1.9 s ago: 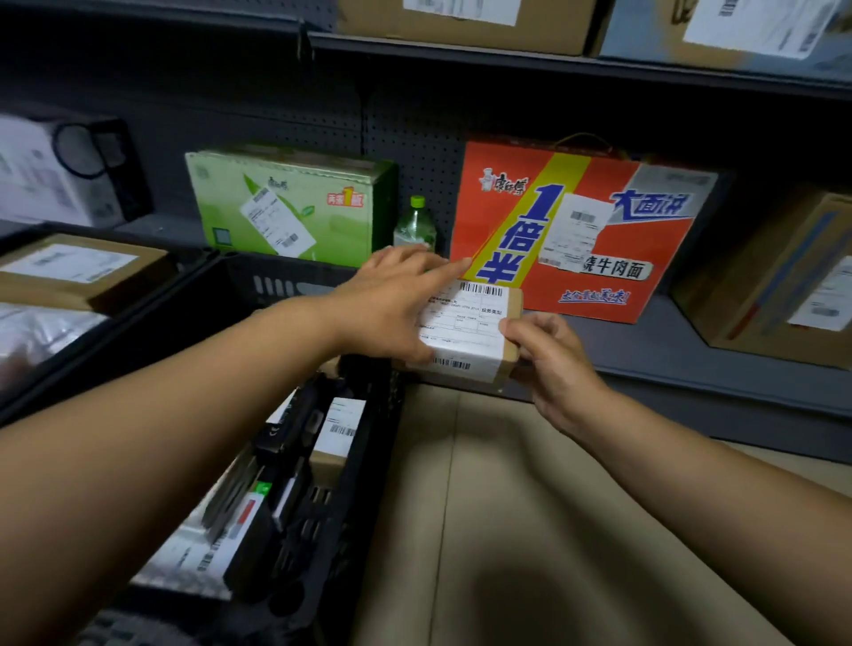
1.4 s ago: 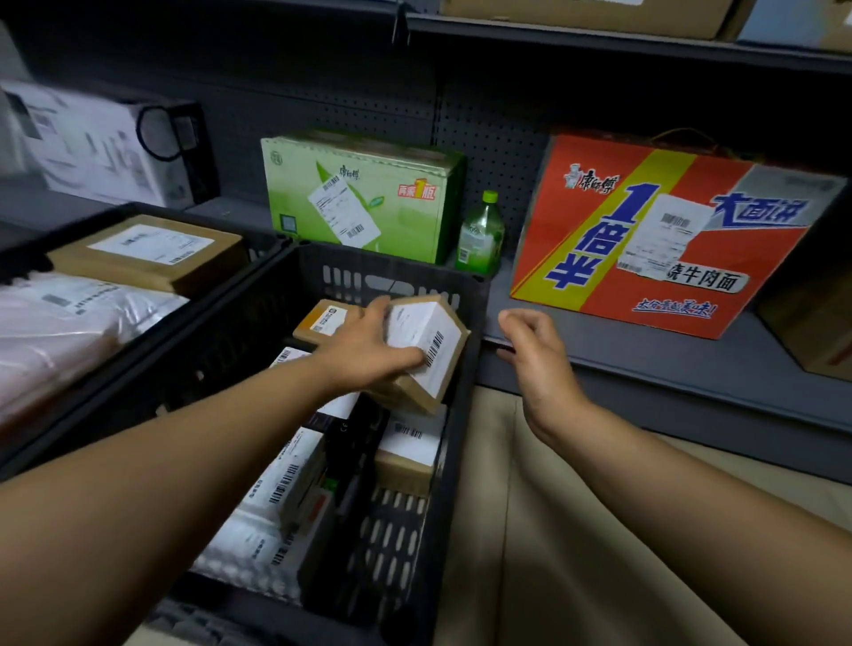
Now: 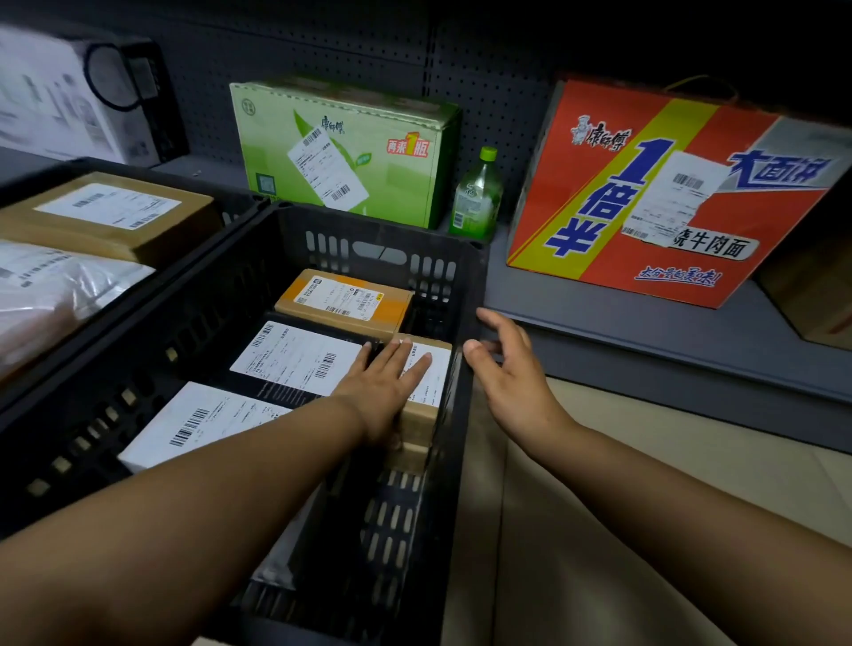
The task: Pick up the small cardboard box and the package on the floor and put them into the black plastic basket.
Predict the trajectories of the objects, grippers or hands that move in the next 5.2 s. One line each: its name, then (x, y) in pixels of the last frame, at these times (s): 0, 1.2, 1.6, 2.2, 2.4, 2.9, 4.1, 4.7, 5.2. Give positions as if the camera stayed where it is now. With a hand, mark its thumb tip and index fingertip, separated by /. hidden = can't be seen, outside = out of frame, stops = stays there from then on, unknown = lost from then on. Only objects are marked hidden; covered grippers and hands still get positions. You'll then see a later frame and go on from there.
small box with overhanging white label: hidden outside outside outside outside (835, 565) (499, 278) (368, 453) (370, 509)
left hand: (399, 434)/(428, 346) (812, 580)/outside outside outside (821, 622)/(832, 483) (700, 538)/(804, 475) (448, 361)/(530, 176) (339, 516)/(410, 383) (341, 569)/(401, 439)
right hand: (469, 338)/(478, 303) outside outside outside outside (812, 514)/(776, 511) (525, 215)/(532, 168) (417, 367)/(411, 372) (423, 382)/(418, 376)

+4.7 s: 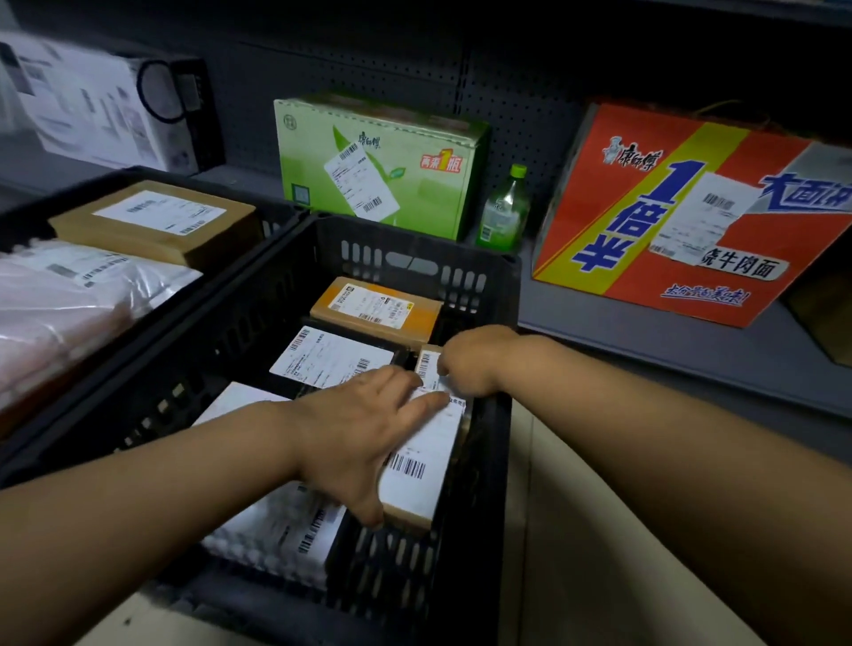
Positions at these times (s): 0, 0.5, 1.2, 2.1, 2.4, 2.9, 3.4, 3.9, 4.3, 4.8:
small box with overhanging white label: (421, 456) (413, 511) (419, 499) (428, 514) (434, 535) stops
left hand: (385, 517)/(452, 390) (381, 570)/(437, 445) (419, 545)/(447, 465) (403, 544)/(448, 470) (473, 391)/(470, 381) outside outside outside outside outside
right hand: (454, 376)/(447, 381) (458, 391)/(452, 384) (453, 391)/(448, 394) (484, 395)/(462, 345) (613, 471)/(575, 402) outside outside outside outside outside

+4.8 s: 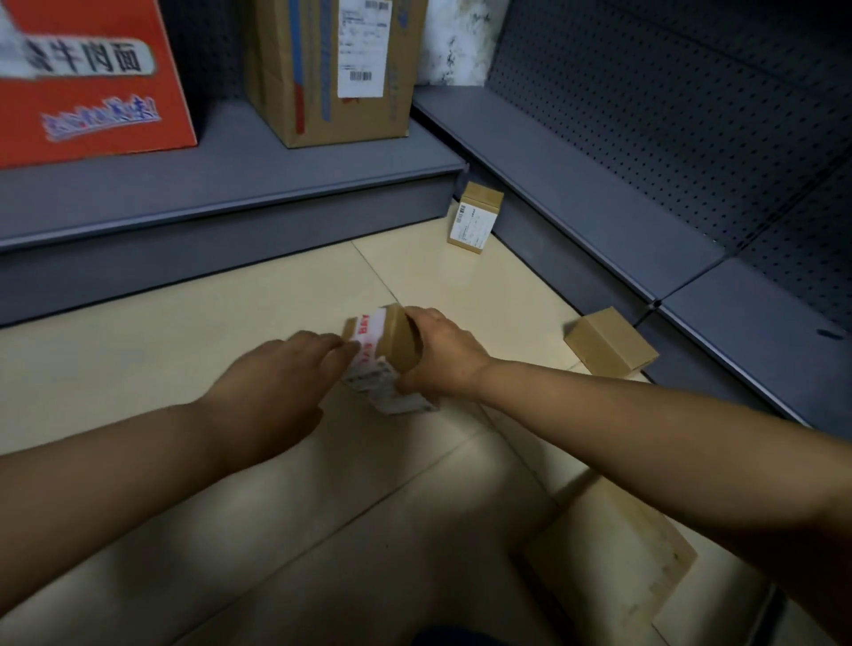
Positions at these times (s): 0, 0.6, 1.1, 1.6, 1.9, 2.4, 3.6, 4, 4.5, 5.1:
small box with red-lettered tape: (386, 357) (142, 357) outside hidden outside outside hidden hidden hidden hidden
small labeled cardboard box: (475, 217) (475, 217) (475, 217) (475, 217) (475, 217) (475, 217) (475, 217) (475, 217) (471, 213) (445, 220)
left hand: (324, 409)/(356, 337) (123, 450)/(24, 267) outside unknown
right hand: (390, 386)/(394, 315) (151, 336)/(173, 333) outside unknown

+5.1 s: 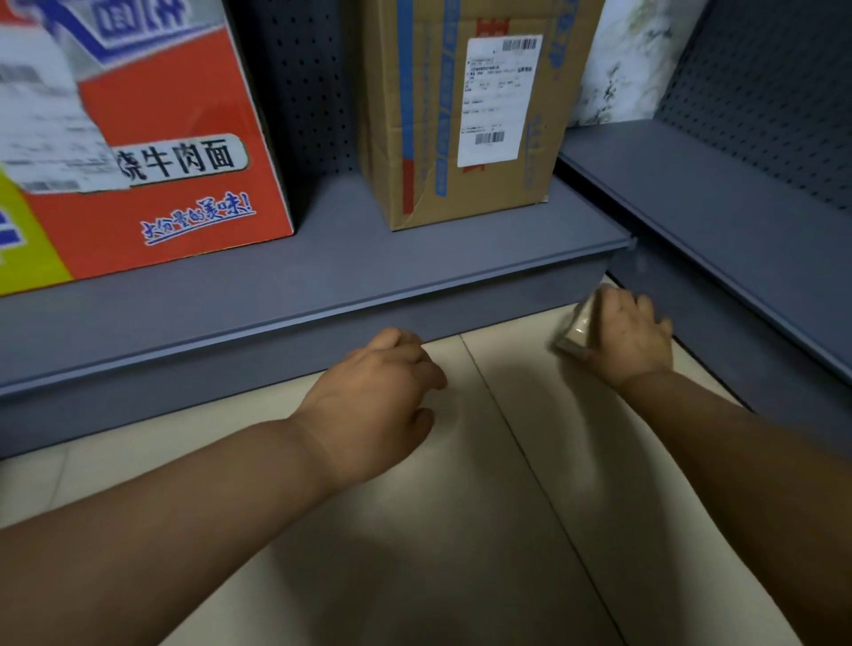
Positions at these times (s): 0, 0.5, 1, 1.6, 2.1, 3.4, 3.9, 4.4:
small labeled cardboard box: (595, 324) (373, 393) outside hidden outside outside outside outside
left hand: (437, 404)/(460, 366) (157, 498)/(190, 408) outside unknown
right hand: (573, 346)/(602, 300) (339, 408)/(393, 326) outside unknown

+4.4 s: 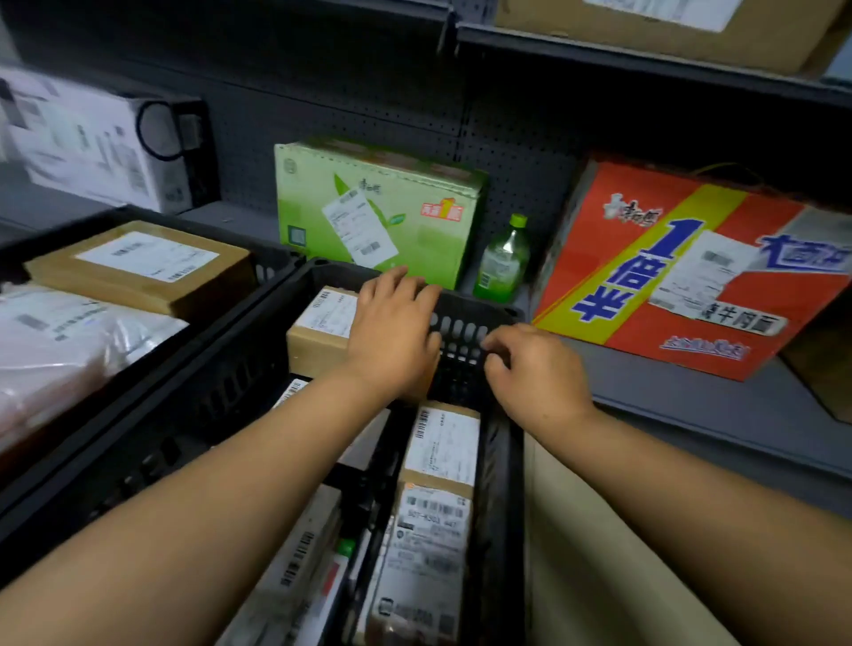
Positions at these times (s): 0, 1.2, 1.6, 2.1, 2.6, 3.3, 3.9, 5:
small tan cardboard box: hidden outside outside outside outside outside (809, 559) (447, 307)
left hand: (435, 333)/(434, 286) outside outside outside outside (831, 576)/(766, 514) (741, 537)/(764, 498) (416, 363)/(393, 264)
right hand: (494, 354)/(483, 343) outside outside outside outside outside outside (502, 324)/(504, 300)

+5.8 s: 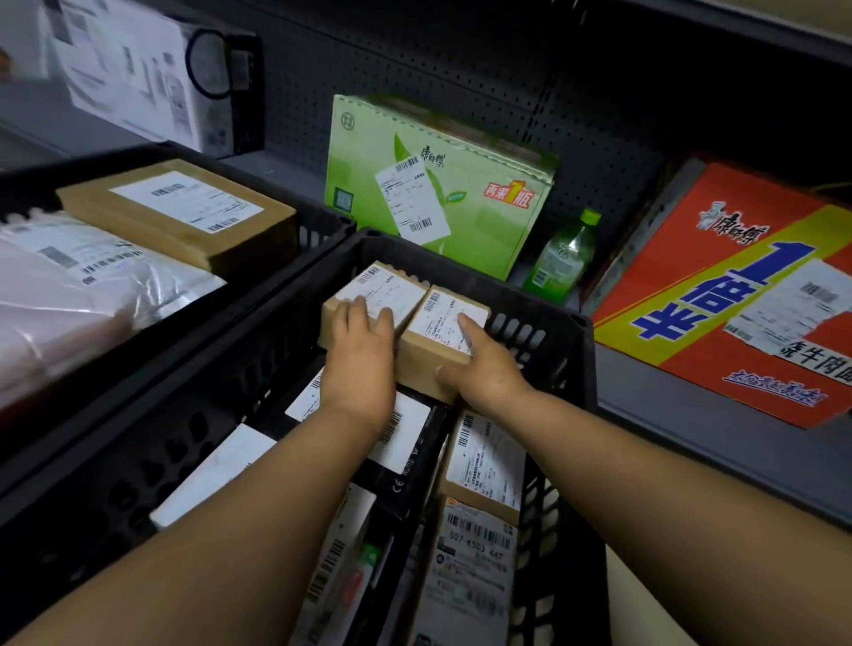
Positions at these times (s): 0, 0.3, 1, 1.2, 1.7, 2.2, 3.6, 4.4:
small tan cardboard box: (441, 340) (441, 337) (418, 335) (418, 335) hidden hidden hidden hidden
left hand: (376, 349)/(384, 302) (373, 350)/(391, 295) (560, 382)/(588, 325) (776, 500)/(824, 445) outside outside outside outside
right hand: (436, 367)/(461, 312) (432, 363)/(453, 309) (628, 457)/(623, 358) (821, 600)/(806, 492) outside outside outside outside

